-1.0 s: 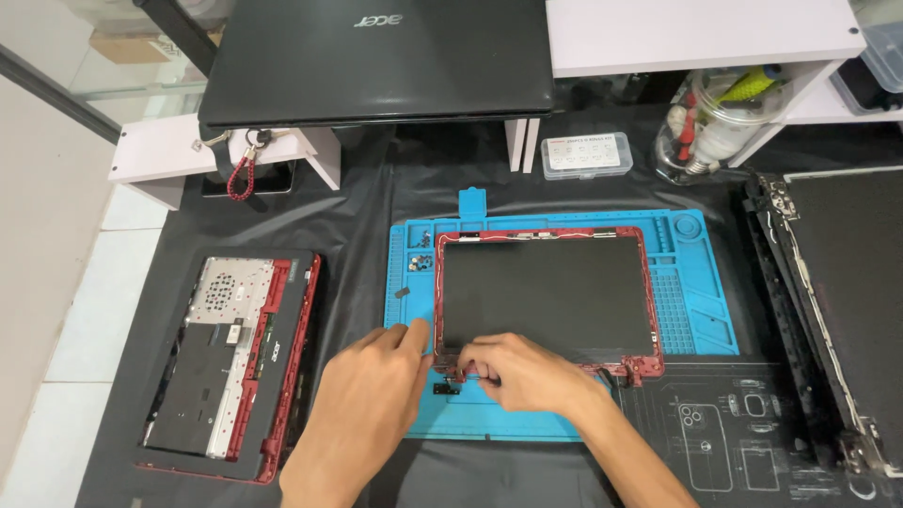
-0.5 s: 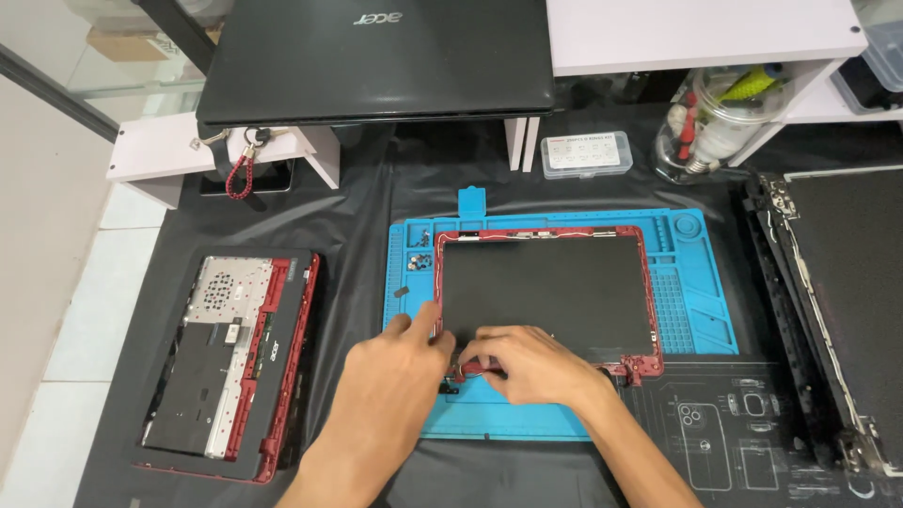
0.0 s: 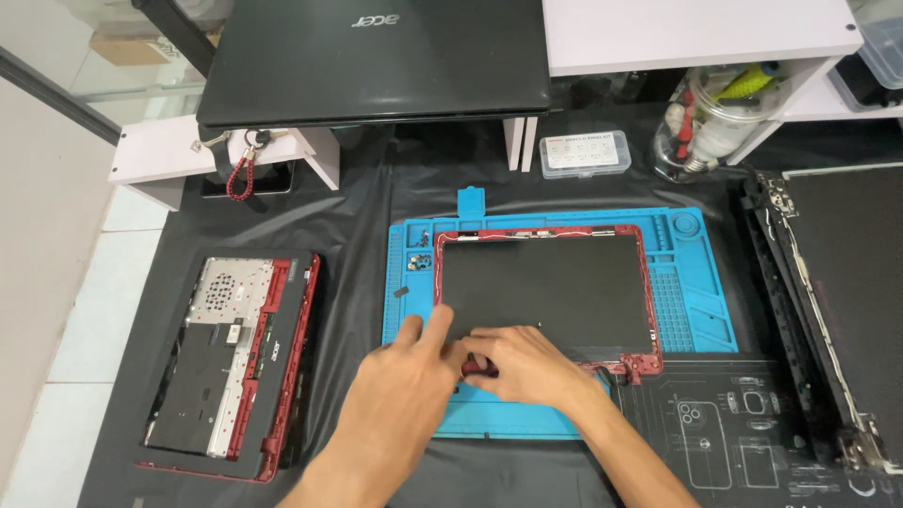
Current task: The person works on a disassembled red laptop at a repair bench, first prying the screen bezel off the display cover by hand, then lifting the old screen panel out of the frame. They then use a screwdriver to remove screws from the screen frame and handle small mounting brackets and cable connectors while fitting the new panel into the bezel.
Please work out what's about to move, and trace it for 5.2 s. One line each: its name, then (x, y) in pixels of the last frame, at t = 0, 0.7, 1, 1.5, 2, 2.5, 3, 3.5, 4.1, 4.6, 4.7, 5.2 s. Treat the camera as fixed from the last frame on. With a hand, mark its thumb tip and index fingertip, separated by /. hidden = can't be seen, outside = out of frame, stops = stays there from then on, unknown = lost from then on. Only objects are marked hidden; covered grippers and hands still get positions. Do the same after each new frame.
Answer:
small screwdriver with blue cap: hidden hidden (350, 261) (354, 219) (346, 220) (344, 223) (341, 225) (354, 222) stops
left hand: (416, 397)/(443, 357) (406, 367)/(417, 349) (339, 271)/(328, 270) (347, 207)/(344, 213) (342, 210)/(341, 216) (336, 210)/(335, 219) (332, 212)/(332, 222) (348, 211)/(348, 219) stops
right hand: (470, 380)/(466, 365) (473, 378)/(468, 363) (469, 373)/(468, 360) (468, 372)/(467, 359) (468, 350)/(471, 347) (425, 268)/(420, 242) (423, 265)/(418, 237) (423, 263)/(420, 229) (425, 258)/(424, 238) (430, 244)/(431, 235) stops

